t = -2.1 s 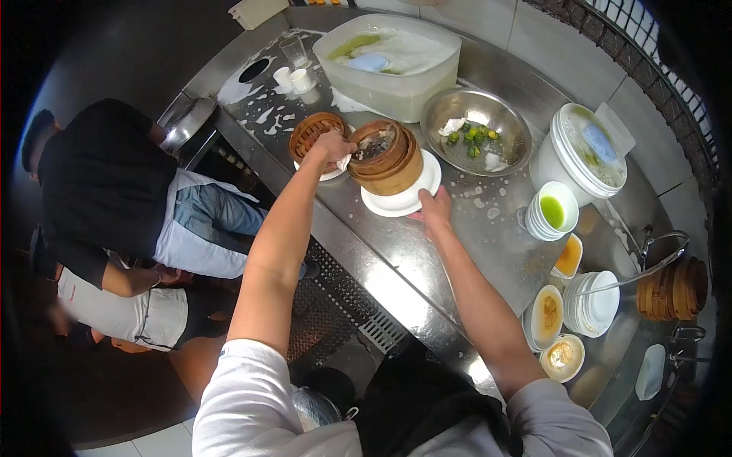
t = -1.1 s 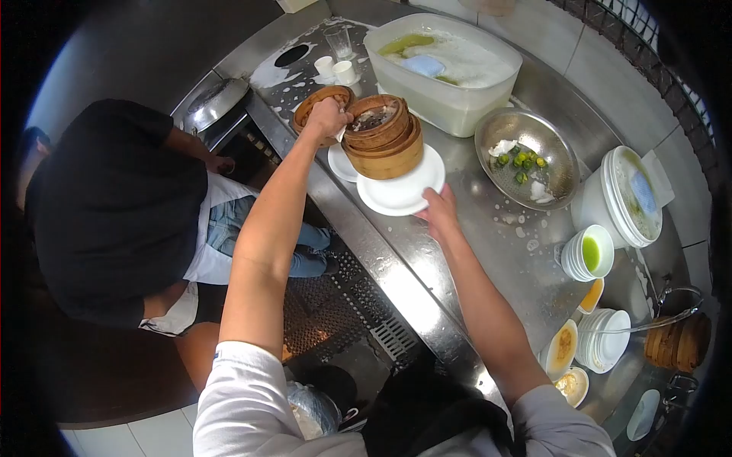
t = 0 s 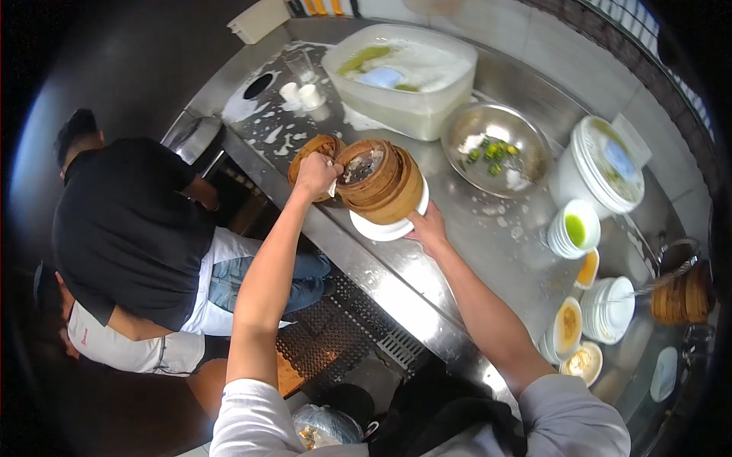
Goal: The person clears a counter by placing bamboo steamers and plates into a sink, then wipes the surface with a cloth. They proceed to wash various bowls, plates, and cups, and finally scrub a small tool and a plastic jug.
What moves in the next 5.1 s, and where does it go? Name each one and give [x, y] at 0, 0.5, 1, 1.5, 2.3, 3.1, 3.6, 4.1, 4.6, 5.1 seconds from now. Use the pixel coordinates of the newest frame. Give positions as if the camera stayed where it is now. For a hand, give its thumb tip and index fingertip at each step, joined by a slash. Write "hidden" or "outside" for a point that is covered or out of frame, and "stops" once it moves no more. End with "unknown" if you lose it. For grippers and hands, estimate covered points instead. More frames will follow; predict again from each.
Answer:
white plate: [389, 213] [537, 330] [612, 300] [621, 308] stops
white plate: [385, 221] [532, 334] [612, 307] [621, 315] hidden hidden hidden hidden hidden hidden
small bamboo steamer: [366, 169] [460, 251] [477, 273] [488, 257] [555, 278] [626, 142] [593, 305] [590, 395] [639, 426] [639, 426]
large light bamboo steamer: [385, 192] [490, 285] [528, 317] [527, 311] [527, 311] [527, 311] [531, 310] [593, 391] outside outside
large darker bamboo steamer: [316, 163] [441, 217] [487, 278] [483, 279] [483, 279] [483, 279] [474, 274] [590, 375] [650, 417] [651, 434]
perforated steamer liner: [361, 167] [494, 268] [536, 309] [559, 314] [607, 338] [632, 174] hidden hidden hidden hidden
crumpled white napkin: [333, 186] [450, 268] [483, 298] [517, 331] [572, 362] [535, 156] [535, 156] hidden hidden hidden
left hand: [340, 170]/[330, 174] [474, 251]/[463, 247] [524, 300]/[514, 292] [547, 317]/[533, 310] [605, 366]/[604, 359] [454, 213]/[442, 199] [518, 311]/[506, 287] [599, 391]/[598, 375] [642, 448]/[647, 439] unknown
right hand: [408, 210]/[413, 201] [562, 342]/[567, 329] [613, 321]/[613, 314] [616, 330]/[611, 328] [611, 358]/[612, 337] [645, 195]/[666, 189] [627, 346]/[629, 332] [639, 442]/[643, 430] unknown

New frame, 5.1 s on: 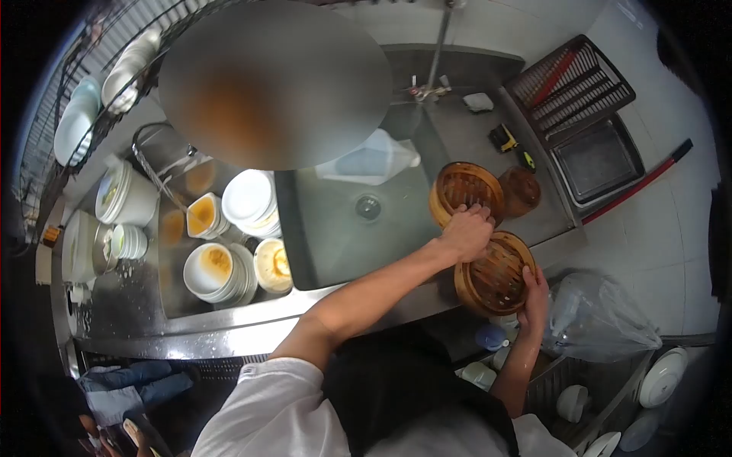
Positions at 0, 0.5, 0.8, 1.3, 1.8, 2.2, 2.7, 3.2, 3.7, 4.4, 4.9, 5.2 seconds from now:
small bamboo steamer: [518, 191] [518, 191] [518, 191] [567, 161] [526, 182] stops
large light bamboo steamer: [495, 273] [542, 209] [507, 194] [514, 188] stops
large darker bamboo steamer: [467, 197] [495, 205] [504, 219] [507, 210] [502, 212] [500, 209] [500, 209] [500, 209] [500, 209] hidden hidden hidden
black and green hand tool: [525, 157] [525, 157] [525, 157] [525, 157] [525, 157] [516, 142] [512, 140] [544, 133] hidden hidden hidden hidden
left hand: [483, 241]/[488, 224] [489, 206]/[471, 196] [510, 186]/[486, 179] [503, 180]/[478, 180] [499, 199]/[485, 188] [389, 276]/[384, 260] [372, 280]/[364, 271] [311, 283]/[308, 271] [186, 314]/[174, 307] [183, 309]/[172, 302] [159, 299]/[152, 290] [108, 283]/[102, 277]
right hand: [528, 265]/[526, 256] [580, 207]/[571, 204] [554, 193]/[560, 187] [581, 183]/[583, 181] [558, 173]/[560, 167] [509, 135]/[513, 129] [509, 132]/[509, 127] [535, 121]/[537, 116] [371, 139]/[369, 138] [178, 146]/[185, 133] [125, 239]/[137, 232] [125, 235]/[134, 238]

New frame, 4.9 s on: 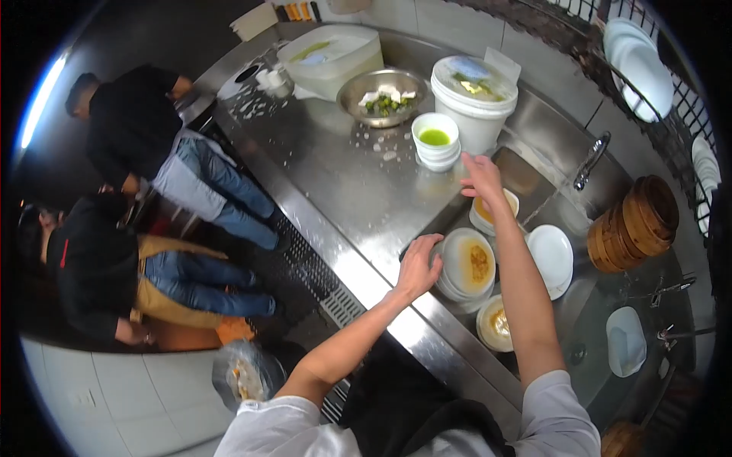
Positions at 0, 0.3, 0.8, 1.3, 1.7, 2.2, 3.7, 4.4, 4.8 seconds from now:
steel bowl: [383, 98] [383, 98] [348, 131] [237, 259] [221, 377] [213, 363] [392, 91] [405, 86] [405, 86]
small white cup: [264, 78] [264, 78] [264, 78] [264, 78] [264, 78] [264, 78] [264, 78] [268, 75] [278, 102]
small white cup: [276, 80] [276, 80] [276, 80] [276, 80] [276, 80] [276, 80] [276, 80] [279, 77] [290, 108]
left hand: [437, 256]/[439, 238] [371, 142]/[369, 125] [339, 167]/[345, 159] [259, 286]/[253, 280] [217, 370]/[224, 370] [213, 370]/[214, 367] [353, 109]/[356, 105] [276, 81]/[273, 79] [282, 115]/[283, 110]
right hand: [466, 155]/[472, 161] [451, 138]/[449, 151] [433, 192]/[434, 195] [369, 277]/[373, 266] [363, 276]/[368, 267] [358, 269]/[365, 266] [328, 176]/[331, 175] [260, 57]/[263, 56] [264, 54]/[267, 48]

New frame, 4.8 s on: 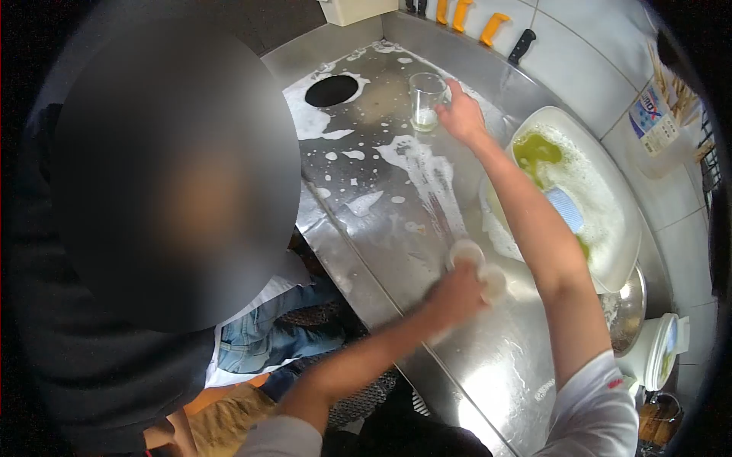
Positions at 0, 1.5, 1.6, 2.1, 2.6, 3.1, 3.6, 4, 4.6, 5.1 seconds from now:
small white cup: [465, 257] [577, 404] stops
small white cup: [489, 283] [585, 411] [590, 407] stops
clear drinking glass: [427, 102] outside outside [582, 450] stops
left hand: [483, 308]/[477, 285] [576, 429]/[573, 419] [581, 423]/[580, 412] [528, 444]/[536, 435] [528, 448]/[537, 437] outside [270, 443]/[272, 437] outside [331, 450]/[330, 443] outside
right hand: [439, 102]/[446, 88] outside outside outside/[587, 455] outside/[581, 451] outside outside outside outside outside

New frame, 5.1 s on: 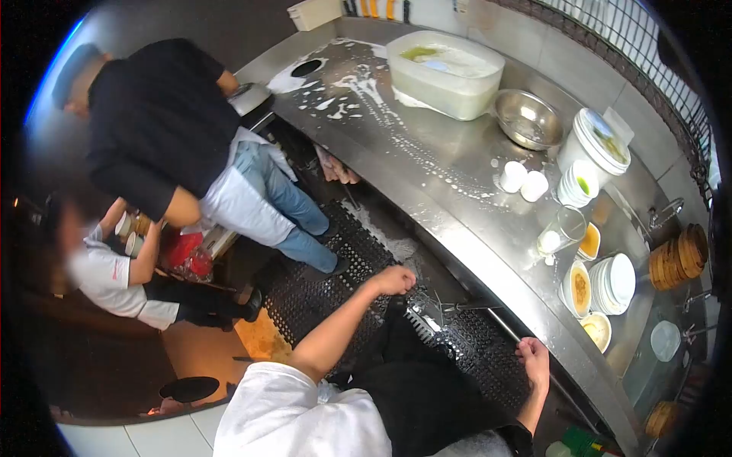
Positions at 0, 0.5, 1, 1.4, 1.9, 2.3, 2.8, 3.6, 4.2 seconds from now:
small white cup: [512, 176] [515, 172] [506, 197] [568, 252] [600, 317] [615, 321] [609, 312] [609, 307] [620, 322]
small white cup: [533, 186] [536, 182] [530, 202] [569, 236] [606, 291] [622, 297] [614, 290] [615, 297] [629, 301]
clear drinking glass: [560, 232] [561, 231] [570, 252] [614, 296] [638, 351] [644, 351] [631, 345] [639, 345] [635, 374]
left hand: [411, 283]/[412, 283] [524, 192]/[530, 175] [547, 220]/[525, 211] [587, 254]/[566, 250] [610, 284]/[621, 292] [633, 303]/[635, 304] [626, 300]/[622, 297] [615, 320]/[613, 309] [639, 311]/[634, 310]
right hand: [522, 343]/[521, 342] [544, 241]/[577, 237] [564, 266]/[580, 244] [618, 308]/[622, 290] [656, 348]/[637, 345] [653, 351]/[649, 347] [628, 354]/[636, 344] [648, 352]/[643, 338] [633, 378]/[637, 371]

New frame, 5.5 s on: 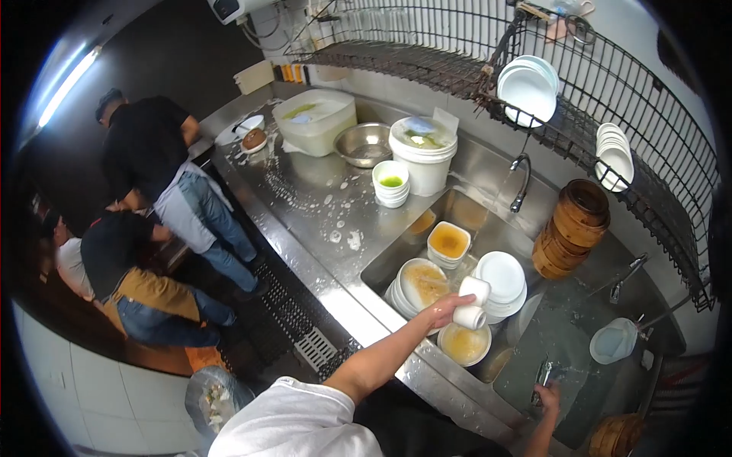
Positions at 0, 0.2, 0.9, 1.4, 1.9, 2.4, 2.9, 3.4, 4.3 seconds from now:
small white cup: [468, 315] [465, 309] [389, 234] [339, 208] [318, 202] [312, 213] [311, 212] [312, 215] [325, 173]
small white cup: [474, 291] [479, 297] [394, 225] [353, 199] [325, 193] [309, 202] [310, 204] [313, 203] [353, 99]
clear drinking glass: [547, 383] [551, 358] [418, 256] [392, 53] [385, 39] [336, 32] [326, 32] [274, 50] hidden
left hand: [473, 297]/[480, 299] [479, 312]/[474, 305] [388, 242]/[390, 234] [345, 205]/[350, 209] [321, 203]/[326, 203] [302, 209]/[312, 205] [304, 210]/[315, 209] [308, 210]/[317, 210] [316, 165]/[329, 159]
right hand: [536, 386]/[547, 378] [536, 380]/[556, 367] [411, 239]/[410, 242] [375, 64]/[419, 43] [365, 32]/[380, 35] [321, 31]/[338, 24] [322, 26]/[325, 12] [291, 18]/[302, 8] [349, 113]/[362, 81]

